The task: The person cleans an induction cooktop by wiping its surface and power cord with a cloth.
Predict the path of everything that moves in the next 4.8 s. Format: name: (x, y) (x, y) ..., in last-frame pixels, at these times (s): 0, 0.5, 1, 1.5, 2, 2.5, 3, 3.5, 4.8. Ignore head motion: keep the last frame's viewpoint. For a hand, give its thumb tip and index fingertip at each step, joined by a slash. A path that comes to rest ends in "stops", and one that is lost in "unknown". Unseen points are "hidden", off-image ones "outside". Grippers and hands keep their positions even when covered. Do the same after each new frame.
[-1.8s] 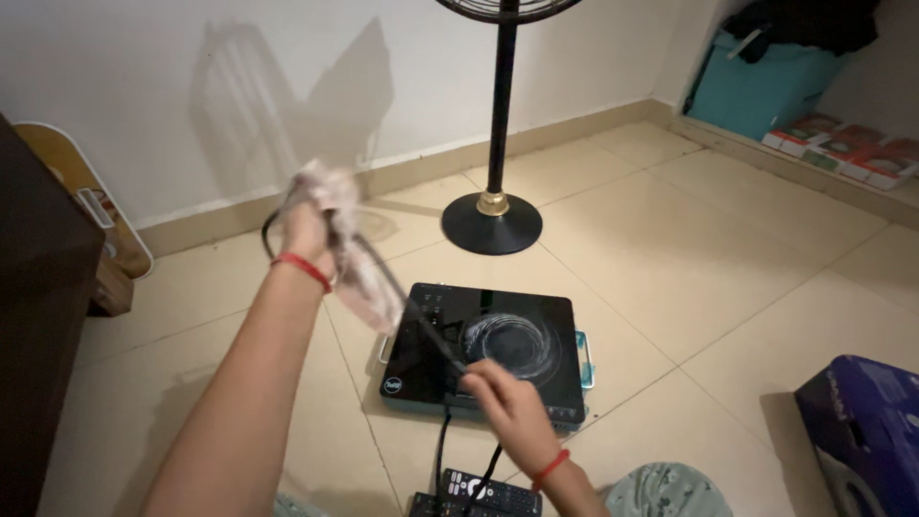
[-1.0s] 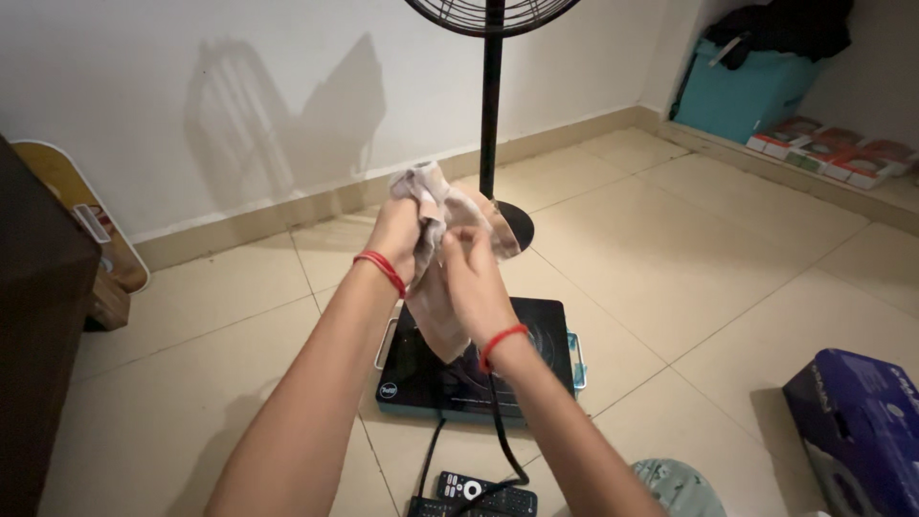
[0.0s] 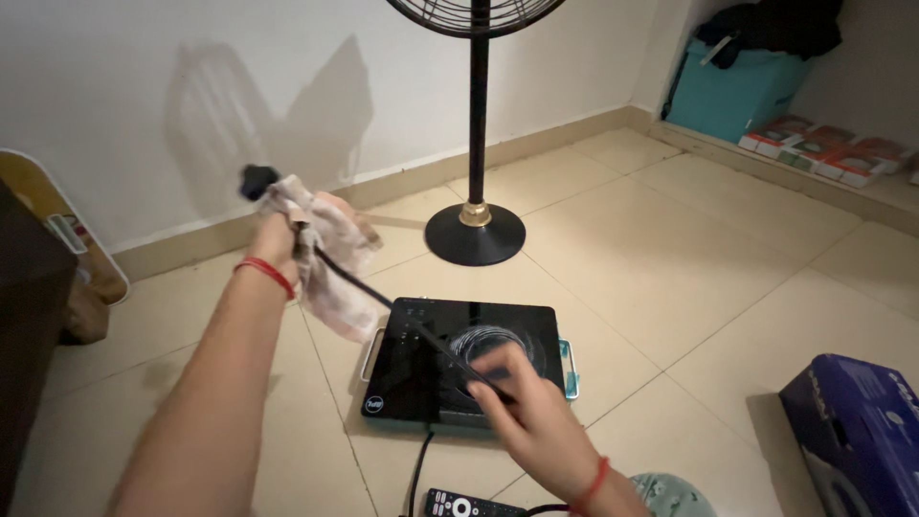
stained pale pink cloth: (330, 251) (358, 189) (505, 288) (446, 332) (499, 374) (469, 380) (476, 377) (504, 385) (472, 368)
black power cord with plug: (385, 302) (399, 262) (567, 260) (563, 305) (524, 369) (488, 358) (533, 330) (573, 410) (592, 407)
left hand: (291, 201)/(303, 201) (329, 162)/(347, 167) (503, 307)/(488, 288) (418, 287)/(443, 299) (500, 355)/(483, 333) (478, 362)/(478, 360) (463, 361)/(462, 344) (487, 379)/(482, 358) (448, 377)/(447, 365)
right hand: (477, 386)/(484, 372) (538, 311)/(546, 286) (543, 241)/(532, 234) (602, 272)/(540, 249) (522, 325)/(480, 289) (489, 341)/(467, 310) (563, 304)/(533, 281) (498, 363)/(491, 331) (485, 404)/(492, 373)

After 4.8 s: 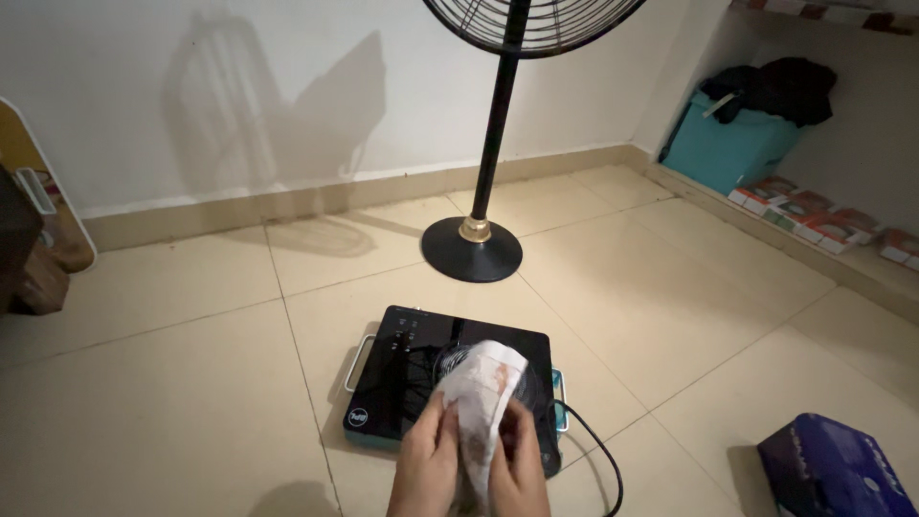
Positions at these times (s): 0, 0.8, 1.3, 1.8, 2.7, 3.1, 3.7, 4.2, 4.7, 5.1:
stained pale pink cloth: (481, 399) (347, 418) (457, 429) (410, 433) (351, 420) (365, 441) (369, 421) (440, 416) (415, 429) (361, 437)
black power cord with plug: (603, 452) (473, 422) (632, 463) (452, 446) (468, 437) (466, 423) (614, 461) (473, 412) (488, 417) (489, 413)
left hand: (458, 407)/(453, 393) (377, 369)/(403, 351) (452, 403)/(466, 387) (414, 408)/(418, 386) (358, 410)/(358, 379) (344, 406)/(334, 392) (447, 436)/(434, 380) (452, 403)/(442, 356) (409, 397)/(400, 371) (435, 425)/(440, 406)
right hand: (488, 438)/(497, 406) (472, 448)/(470, 422) (451, 457)/(453, 431) (444, 480)/(444, 459) (471, 467)/(471, 440) (466, 461)/(472, 429) (448, 450)/(443, 416) (472, 451)/(463, 428) (492, 470)/(488, 446) (497, 458)/(499, 434)

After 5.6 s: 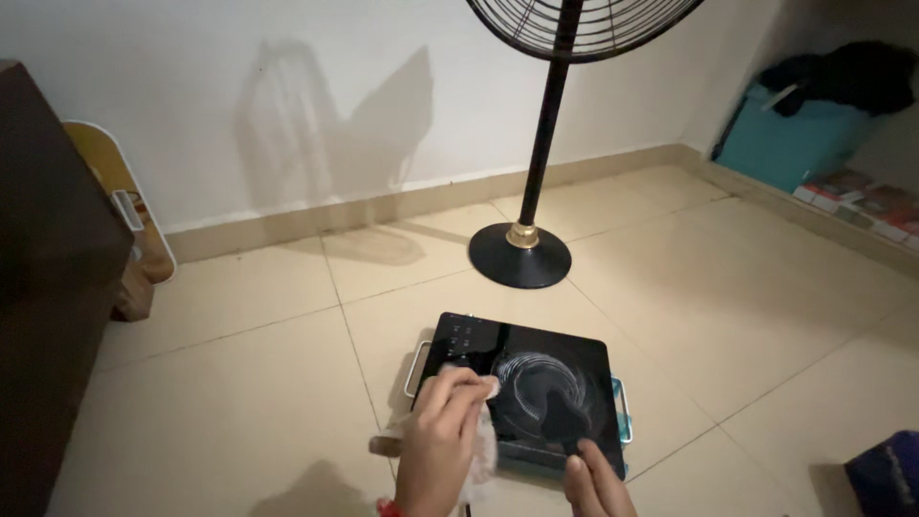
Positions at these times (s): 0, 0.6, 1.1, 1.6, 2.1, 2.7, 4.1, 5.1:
stained pale pink cloth: (477, 438) (497, 432) (473, 377) (323, 323) (368, 421) (395, 432) (407, 435) (574, 397)
black power cord with plug: (564, 421) (550, 414) (560, 420) (570, 421) (557, 420) (568, 417) (649, 392) (650, 383)
left hand: (488, 412)/(502, 391) (499, 403)/(510, 390) (516, 417)/(518, 399) (352, 353)/(345, 346) (354, 400)/(346, 395) (367, 414)/(356, 412) (399, 405)/(391, 402) (621, 429)/(611, 395)
right hand: (571, 461)/(573, 446) (561, 457)/(562, 442) (563, 462)/(562, 445) (581, 463)/(576, 449) (568, 459)/(564, 447) (579, 461)/(567, 446) (644, 423)/(636, 402) (644, 404)/(643, 398)

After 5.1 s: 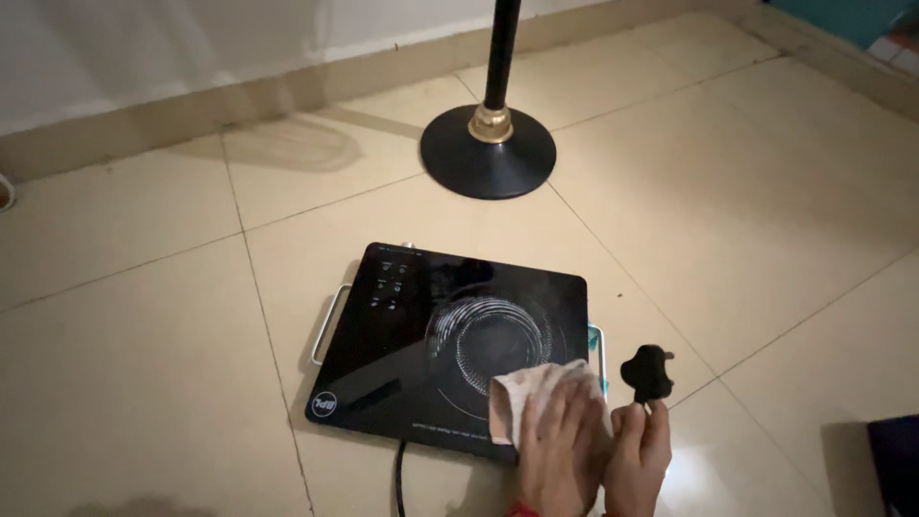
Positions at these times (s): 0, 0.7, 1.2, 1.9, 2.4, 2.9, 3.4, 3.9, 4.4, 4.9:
stained pale pink cloth: (534, 395) (264, 416) (562, 391) (307, 365) (445, 323) (579, 335) (246, 348) (594, 296) (440, 251) (238, 320)
black power cord with plug: (648, 375) (623, 379) (646, 376) (643, 382) (638, 379) (666, 375) (659, 379) (615, 372) stops
left hand: (598, 444)/(588, 394) (255, 400)/(263, 373) (594, 409)/(603, 386) (326, 388)/(323, 357) (447, 344)/(454, 333) (569, 357)/(580, 330) (270, 353)/(251, 320) (580, 313)/(608, 292) (440, 265)/(444, 246) (270, 310)/(257, 285)
right hand: (635, 407)/(634, 394) (623, 419)/(628, 403) (636, 413)/(640, 395) (634, 412)/(640, 394) (630, 412)/(629, 399) (651, 401)/(649, 389) (647, 406)/(649, 396) (612, 398)/(611, 390) (611, 398)/(608, 392) (610, 395)/(603, 388)

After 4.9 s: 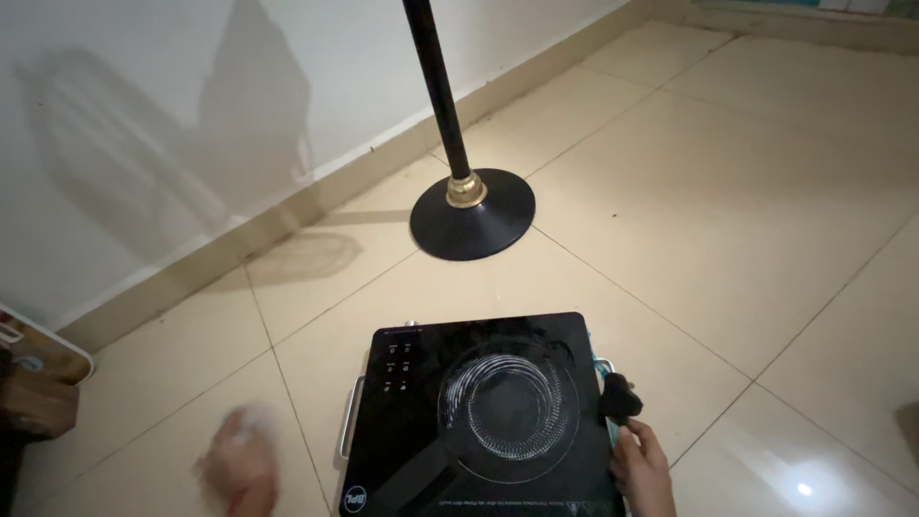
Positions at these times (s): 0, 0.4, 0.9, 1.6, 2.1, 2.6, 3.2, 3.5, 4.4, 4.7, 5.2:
stained pale pink cloth: (253, 431) (556, 321) (532, 449) (465, 342) (270, 429) outside outside outside outside outside outside
black power cord with plug: (619, 399) (617, 409) (627, 408) (616, 405) (624, 413) (554, 470) (522, 486) (525, 497) outside outside outside
left hand: (279, 415)/(266, 394) (550, 353)/(564, 320) (540, 478)/(545, 450) (466, 368)/(482, 337) (318, 467)/(300, 436) outside outside outside outside outside outside
right hand: (621, 429)/(616, 423) (624, 435)/(619, 428) (630, 437)/(624, 430) (621, 433)/(616, 430) (636, 446)/(620, 438) outside/(581, 483) outside/(536, 513) outside/(534, 488) outside outside outside

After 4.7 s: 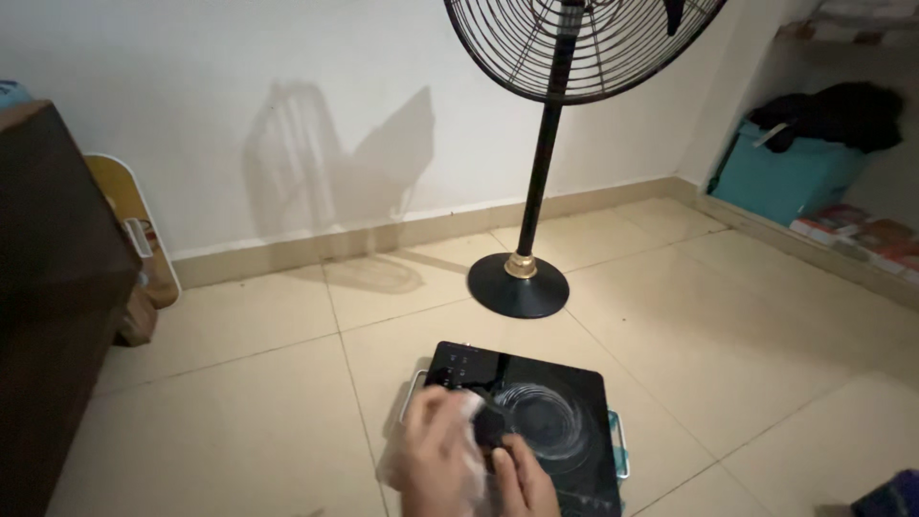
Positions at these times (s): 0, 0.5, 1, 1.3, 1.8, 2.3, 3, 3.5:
stained pale pink cloth: (467, 438) (406, 465) (408, 452) (465, 438) (463, 451) (467, 460) (447, 504) (457, 510)
black power cord with plug: (490, 427) (496, 423) (502, 431) (485, 446) (479, 460) (487, 471) (501, 467) outside
left hand: (471, 422)/(470, 406) (395, 394)/(394, 380) (456, 455)/(469, 432) (465, 456)/(476, 434) (456, 464)/(471, 449) (477, 475)/(479, 444) (436, 465)/(433, 449) (467, 441)/(452, 465)
right hand: (500, 453)/(491, 442) (513, 457)/(493, 462) (511, 462)/(492, 465) (491, 474)/(481, 465) (485, 487)/(479, 485) (489, 503)/(483, 486) (512, 509)/(503, 487) outside/(460, 492)

